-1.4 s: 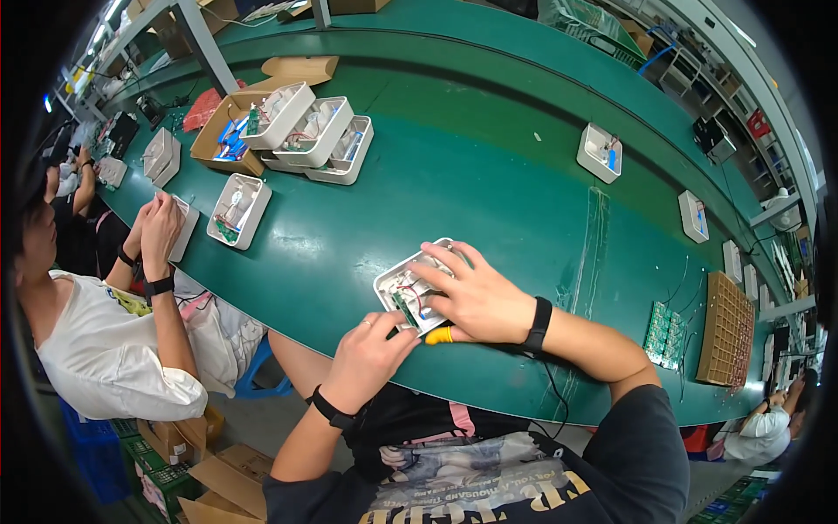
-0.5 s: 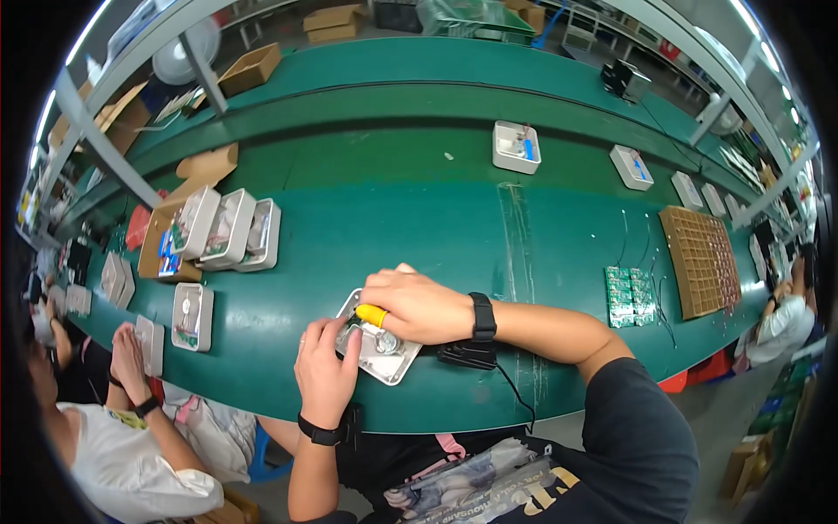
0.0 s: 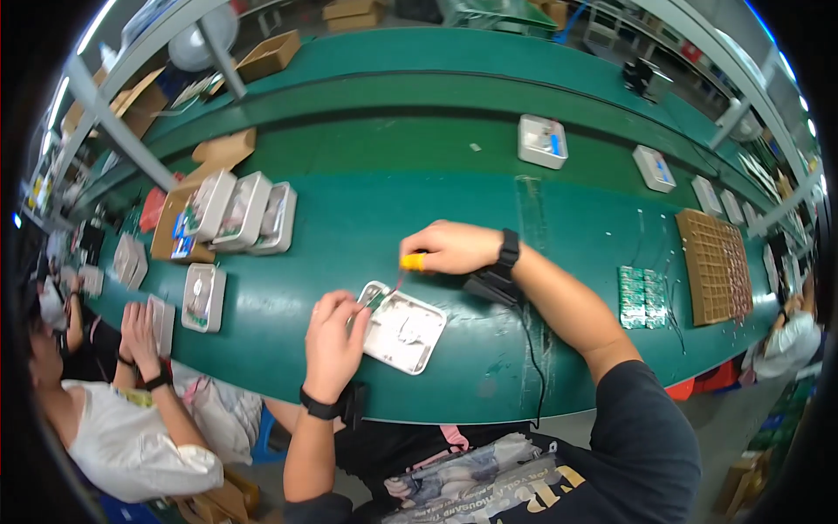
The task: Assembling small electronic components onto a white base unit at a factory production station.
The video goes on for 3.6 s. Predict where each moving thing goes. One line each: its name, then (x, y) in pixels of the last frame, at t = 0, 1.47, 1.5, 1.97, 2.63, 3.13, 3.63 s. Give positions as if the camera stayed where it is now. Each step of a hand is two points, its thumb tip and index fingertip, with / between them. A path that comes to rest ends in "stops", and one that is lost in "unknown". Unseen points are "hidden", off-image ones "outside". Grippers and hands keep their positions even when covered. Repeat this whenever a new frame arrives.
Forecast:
white plastic housing: (398, 327) (372, 346) (372, 346) (373, 353) (390, 353) (379, 344) (359, 339)
green circuit board: (373, 301) (374, 320) (374, 320) (375, 328) (382, 332) (371, 325) (355, 329)
left hand: (364, 314)/(356, 312) (372, 340)/(355, 307) (372, 340)/(355, 307) (379, 341)/(365, 317) (385, 344)/(378, 333) (372, 344)/(367, 341) (359, 343)/(353, 345)
right hand: (408, 263)/(407, 269) (406, 309)/(387, 302) (406, 311)/(386, 304) (407, 319)/(390, 310) (410, 324)/(401, 316) (412, 307)/(400, 303) (404, 344)/(386, 328)

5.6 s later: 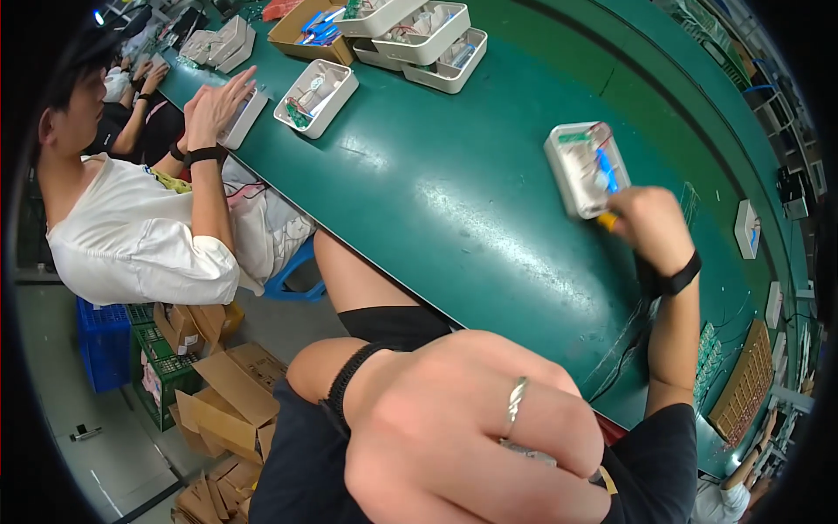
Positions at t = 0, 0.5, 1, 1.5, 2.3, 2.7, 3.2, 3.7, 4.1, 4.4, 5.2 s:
white plastic housing: (588, 169) (670, 119) (757, 157) stops
white plastic housing: (380, 10) (380, 10) (365, 14) (497, 131) (524, 236) (519, 233) (520, 236) (514, 239) (516, 239) (519, 251) (520, 265)
green circuit board: hidden hidden hidden hidden (526, 203) (519, 200) (526, 207) (529, 207) (532, 199) (531, 212) (515, 224)
blue battery: (606, 170) (680, 128) (763, 164) stops
blue battery: hidden hidden hidden hidden hidden (592, 248) (618, 217) (640, 186) stops
left hand: outside (593, 497)/(590, 505) (366, 37)/(347, 25) (459, 184)/(453, 175) (496, 213)/(502, 191) (493, 208)/(495, 195) (496, 203)/(494, 204) (486, 244)/(473, 207) (480, 242)/(482, 203) (485, 243)/(496, 201) (494, 246)/(504, 212)
right hand: (618, 225)/(616, 211) (672, 165)/(679, 141) (644, 161)/(669, 134) (636, 158)/(633, 134) (530, 285)/(533, 254) (533, 254)/(536, 235) (570, 211)/(559, 194) (544, 229)/(542, 212) (549, 226)/(547, 207) (551, 228)/(548, 212) (542, 236)/(533, 222)

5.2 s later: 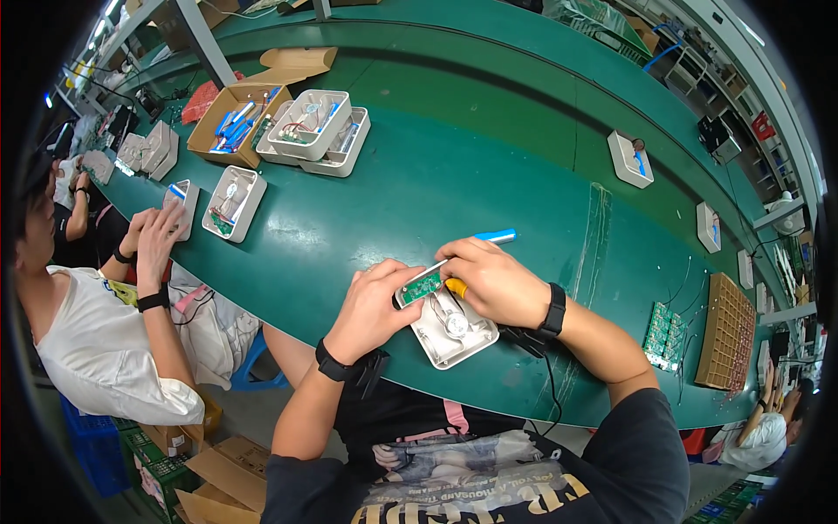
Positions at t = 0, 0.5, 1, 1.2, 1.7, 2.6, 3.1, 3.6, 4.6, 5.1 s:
white plastic housing: (446, 317) (451, 316) (457, 312) (462, 310) (450, 283) (443, 290) (426, 286) (492, 187) (621, 152) (621, 152)
white plastic housing: (233, 203) (233, 203) (233, 203) (233, 203) (233, 203) (233, 203) (233, 203) (263, 213) (402, 277) (397, 327)
green circuit board: (420, 288) (423, 291) (429, 283) (431, 281) (409, 269) (411, 274) (408, 269) hidden hidden hidden
green circuit board: (220, 223) (220, 223) (220, 223) (220, 223) (220, 223) (220, 223) (220, 223) (261, 239) (380, 283) (397, 291)
blue battery: (495, 237) (495, 237) (495, 237) (495, 237) (468, 235) (460, 261) (437, 269) (510, 186) (631, 153) (631, 153)
blue battery: hidden hidden hidden hidden hidden hidden hidden hidden (410, 308) (454, 299)
left hand: (417, 307)/(419, 273) (421, 306)/(424, 276) (421, 304)/(423, 292) (422, 302)/(423, 293) (405, 293)/(403, 289) (405, 297)/(404, 290) (400, 291)/(398, 286) (289, 245)/(274, 228) (387, 316)/(379, 312) (396, 306)/(387, 296)
right hand: (457, 286)/(445, 276) (455, 291)/(448, 282) (457, 291)/(448, 283) (458, 290)/(449, 284) (458, 304)/(446, 282) (472, 279)/(449, 256) (463, 288)/(450, 270) (512, 232)/(521, 230) (430, 323)/(418, 296) (447, 312)/(446, 296)

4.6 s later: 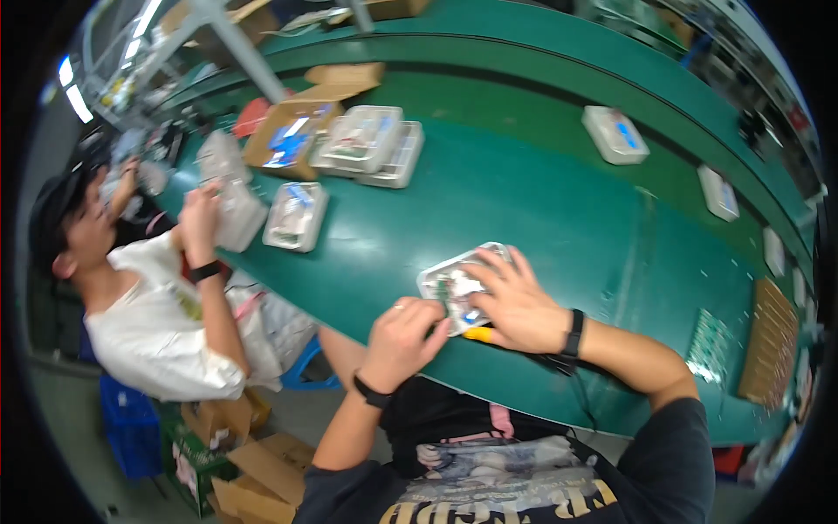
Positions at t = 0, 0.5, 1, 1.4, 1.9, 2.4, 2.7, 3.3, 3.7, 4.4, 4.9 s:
white plastic housing: (463, 286) (465, 321) (510, 303) (507, 310) (497, 306) (501, 312) (496, 325) (500, 328) (504, 326) stops
green circuit board: (443, 291) (461, 296) (468, 276) (479, 282) (479, 283) (482, 285) (479, 284) (468, 299) (476, 298) stops
blue battery: (470, 316) (511, 308) (523, 291) (535, 274) (551, 249) stops
left hand: (447, 322)/(440, 318) (456, 313)/(448, 303) (448, 281)/(447, 280) (456, 282)/(457, 281) (460, 322)/(446, 284) (457, 316)/(465, 272) (455, 316)/(462, 280) (465, 312)/(462, 293) (465, 313)/(460, 304) stops
right hand: (488, 330)/(478, 304) (504, 321)/(504, 305) (526, 257)/(516, 242) (505, 294)/(496, 284) (513, 290)/(504, 281) (518, 296)/(510, 288) (517, 294)/(509, 285) (501, 304)/(494, 295) (504, 306)/(501, 296) (502, 305)/(501, 301) (507, 300)/(498, 295)

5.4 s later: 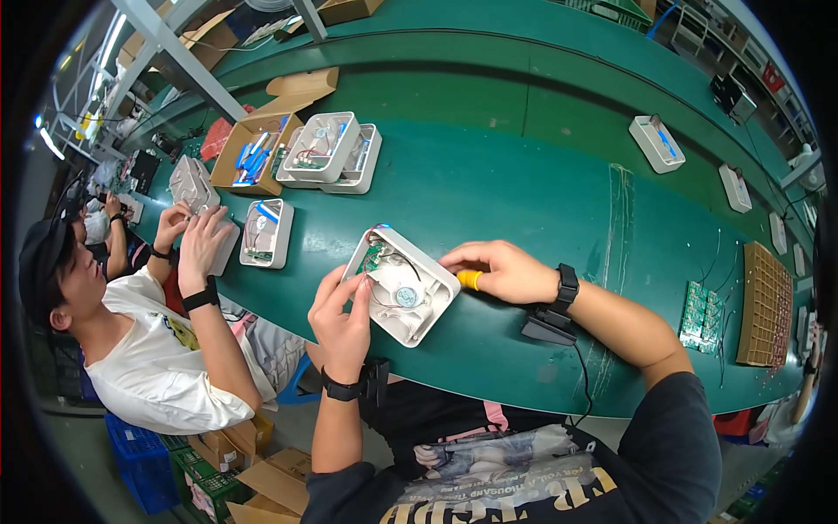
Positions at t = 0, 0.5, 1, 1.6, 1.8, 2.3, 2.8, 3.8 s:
white plastic housing: (401, 284) (414, 286) (411, 291) (425, 295) (423, 296) (415, 287) (426, 302) (428, 306)
green circuit board: (373, 257) (382, 258) (382, 265) (400, 273) (396, 272) (380, 262) (398, 274) (409, 279)
blue battery: (381, 228) (381, 228) (381, 228) (381, 228) (381, 228) (381, 228) (381, 228) (472, 257)
left hand: (366, 285)/(361, 276) (377, 285)/(373, 276) (379, 289)/(375, 281) (398, 296)/(394, 288) (393, 296)/(389, 286) (378, 290)/(375, 279) (389, 298)/(386, 287) (399, 299)/(397, 287)
right hand: (456, 275)/(440, 266) (454, 304)/(438, 298) (466, 294)/(451, 283) (446, 319)/(430, 279) (448, 303)/(431, 271) (454, 300)/(441, 297) (463, 302)/(448, 305) (480, 263)/(466, 250)

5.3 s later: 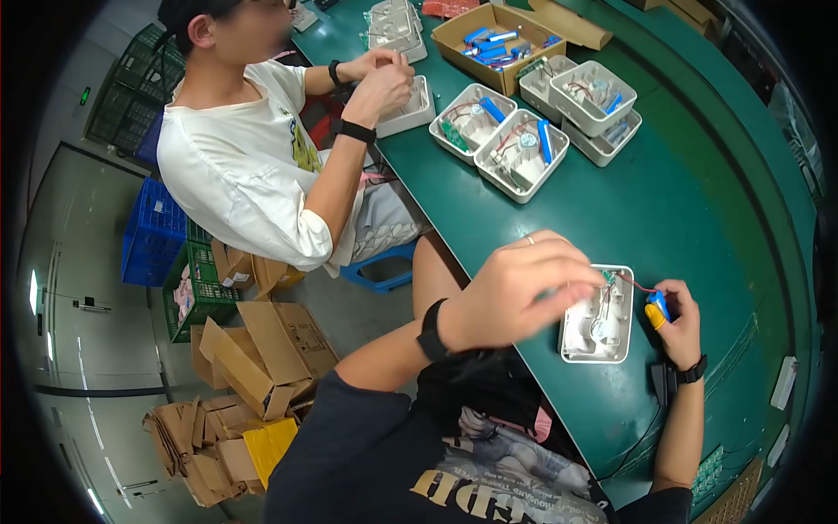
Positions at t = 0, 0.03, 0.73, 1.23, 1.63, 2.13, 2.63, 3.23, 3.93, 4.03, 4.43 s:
blue battery: (657, 305) (659, 302) (659, 313) (662, 312) (665, 305) (667, 302) (644, 274) (655, 299) (626, 309) (616, 314) (607, 333)
left hand: (584, 319)/(592, 305) (574, 303)/(579, 288) (554, 288)/(558, 259) (552, 292)/(557, 259) (551, 294)/(559, 257) (549, 287)/(555, 254) (539, 262)/(546, 233) (547, 275)/(551, 245) (541, 338)/(562, 296) (546, 355)/(570, 313) (550, 362)/(564, 323)
right hand: (649, 308)/(656, 290) (649, 307)/(656, 291) (642, 309)/(648, 307) (643, 311)/(648, 304) (658, 302)/(653, 294) (655, 298)/(654, 283) (645, 278)/(643, 263) (652, 291)/(650, 277) (634, 295)/(635, 273) (622, 309)/(624, 286) (612, 324)/(607, 298)

